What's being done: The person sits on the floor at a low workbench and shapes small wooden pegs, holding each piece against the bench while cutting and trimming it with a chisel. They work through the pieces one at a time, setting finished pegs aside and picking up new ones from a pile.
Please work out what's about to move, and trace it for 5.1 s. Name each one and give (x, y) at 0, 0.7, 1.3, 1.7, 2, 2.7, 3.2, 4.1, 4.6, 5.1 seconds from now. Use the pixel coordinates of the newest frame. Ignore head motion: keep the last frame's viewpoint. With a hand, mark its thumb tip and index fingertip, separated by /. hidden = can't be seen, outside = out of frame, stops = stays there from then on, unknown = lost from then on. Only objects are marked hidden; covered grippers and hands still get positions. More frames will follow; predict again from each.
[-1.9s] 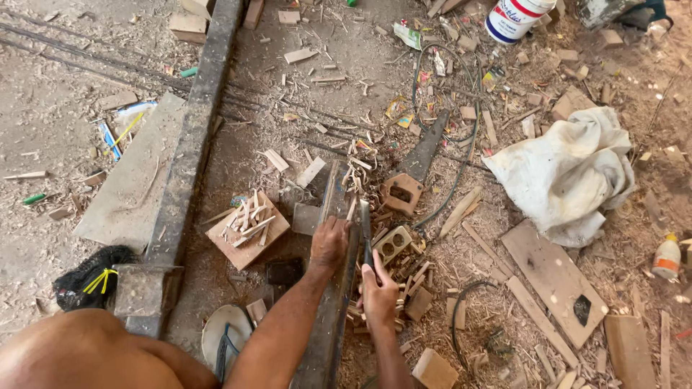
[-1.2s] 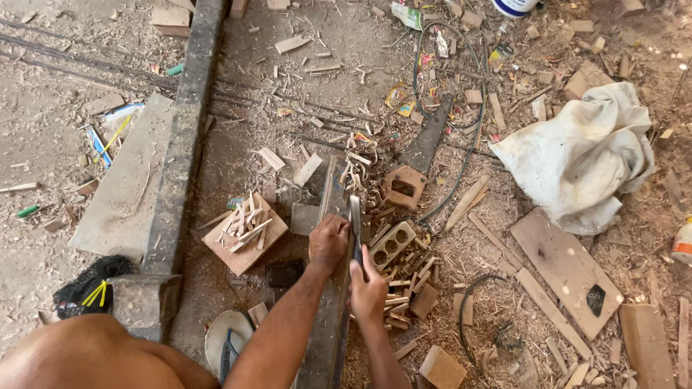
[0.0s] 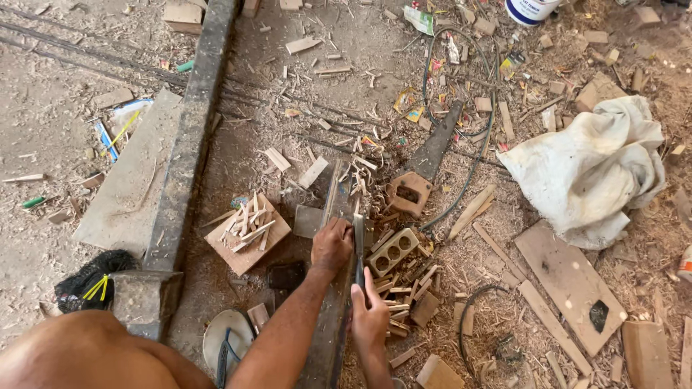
chisel with dark handle: (360, 259) (479, 282) (510, 291) (519, 291) (508, 288) (481, 287) (385, 261) (353, 278) (348, 269) (353, 249)
small wooden peg: (356, 209) (225, 224) hidden hidden hidden hidden hidden hidden hidden hidden
small wooden peg: hidden hidden hidden (394, 309) (399, 304) (375, 260) (351, 213) (351, 212) (349, 206) (350, 198)
left hand: (345, 225)/(342, 223) (253, 240)/(239, 233) (384, 310)/(387, 301) (393, 309)/(391, 298) (396, 305)/(395, 291) (376, 281)/(375, 268) (351, 219)/(348, 223) (340, 231)/(337, 230) (341, 226)/(334, 229) (342, 223)/(336, 226)
right hand: (347, 281)/(359, 262) (481, 315)/(487, 288) (502, 325)/(518, 294) (512, 324)/(527, 294) (501, 321)/(516, 291) (475, 320)/(491, 290) (386, 289)/(394, 261) (348, 315)/(363, 289) (343, 305)/(360, 282) (350, 286)/(363, 266)

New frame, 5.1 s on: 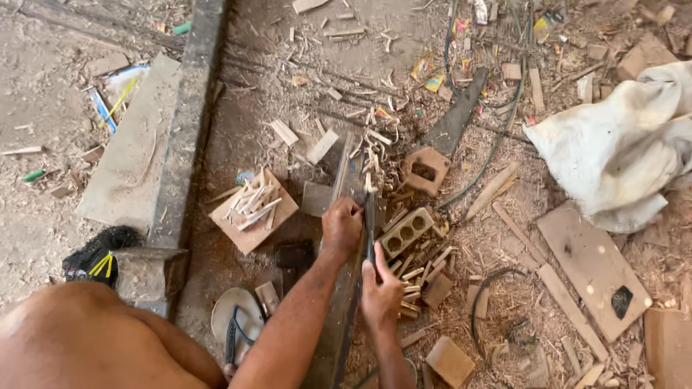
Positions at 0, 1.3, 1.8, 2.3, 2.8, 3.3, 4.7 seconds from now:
chisel with dark handle: (371, 236) (377, 238) (367, 254) (367, 245) (367, 249) (371, 230) (367, 245)
small wooden peg: (368, 186) (363, 203) (367, 192) (365, 188) (364, 194) (364, 198) (363, 192)
right hand: (368, 270)/(380, 251) (375, 266)/(385, 244) (361, 287)/(376, 264) (363, 277)/(377, 255) (366, 269)/(379, 248) (366, 263)/(377, 242) (364, 280)/(375, 260)

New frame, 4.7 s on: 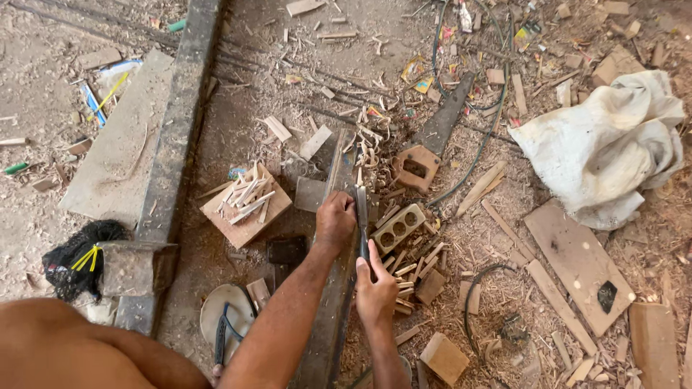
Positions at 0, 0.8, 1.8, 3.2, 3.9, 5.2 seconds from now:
chisel with dark handle: (363, 233) (362, 229) (378, 230) (388, 228) (495, 247) (442, 234)
left hand: (353, 203)/(350, 202) (353, 203)/(350, 202) (357, 205)/(354, 205) (356, 206)/(353, 203) (387, 265)/(386, 261) (345, 189)/(344, 188)
right hand: (361, 267)/(371, 249) (362, 252)/(372, 234) (377, 256)/(384, 236) (392, 243)/(392, 227) (496, 276)/(501, 250) (442, 262)/(451, 242)

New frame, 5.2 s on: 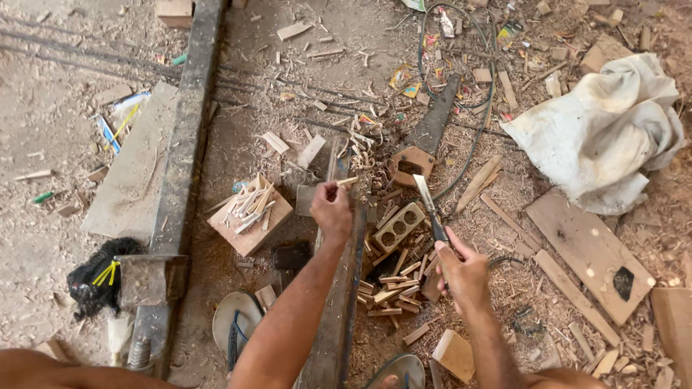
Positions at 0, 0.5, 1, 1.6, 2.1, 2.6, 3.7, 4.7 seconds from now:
chisel with dark handle: (436, 221) (366, 219) (359, 241) (360, 226) (361, 229) (362, 216) (361, 234) (359, 213)
left hand: (343, 189)/(342, 189) (351, 201)/(352, 199) (348, 200)/(344, 202) stops
right hand: (437, 247)/(446, 229) (366, 245)/(375, 226) (356, 273)/(369, 253) (361, 258)/(370, 239) (361, 245)/(372, 226) (361, 245)/(370, 229) (359, 270)/(370, 251) (359, 247)/(368, 230)

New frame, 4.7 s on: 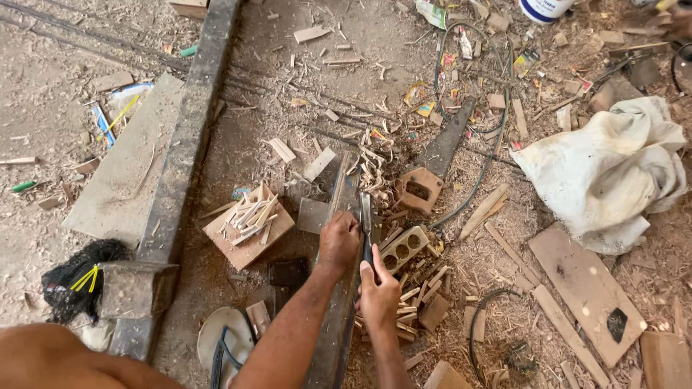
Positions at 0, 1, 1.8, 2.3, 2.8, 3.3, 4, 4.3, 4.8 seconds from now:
chisel with dark handle: (367, 239) (371, 248) (368, 258) (367, 246) (370, 246) (374, 251) (368, 257) (370, 256) (372, 239)
right hand: (364, 276)/(374, 257) (370, 276)/(381, 257) (364, 292)/(375, 273) (366, 282)/(375, 264) (368, 272)/(378, 254) (374, 280)/(382, 260) (366, 283)/(377, 263) (370, 278)/(379, 259) (369, 274)/(379, 255)

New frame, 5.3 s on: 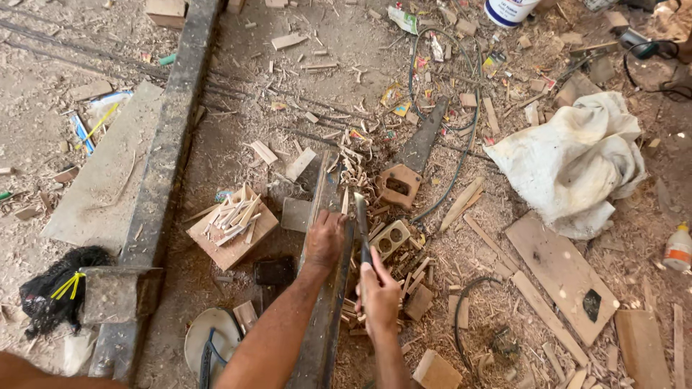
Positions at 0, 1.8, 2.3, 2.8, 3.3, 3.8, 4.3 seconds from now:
chisel with dark handle: (364, 240) (419, 223) (443, 231) (469, 241) (497, 251) (490, 244) (447, 244)
small wooden peg: hidden hidden hidden hidden hidden (402, 275) (354, 216)
right hand: (365, 265)/(371, 248) (425, 237)/(427, 215) unknown

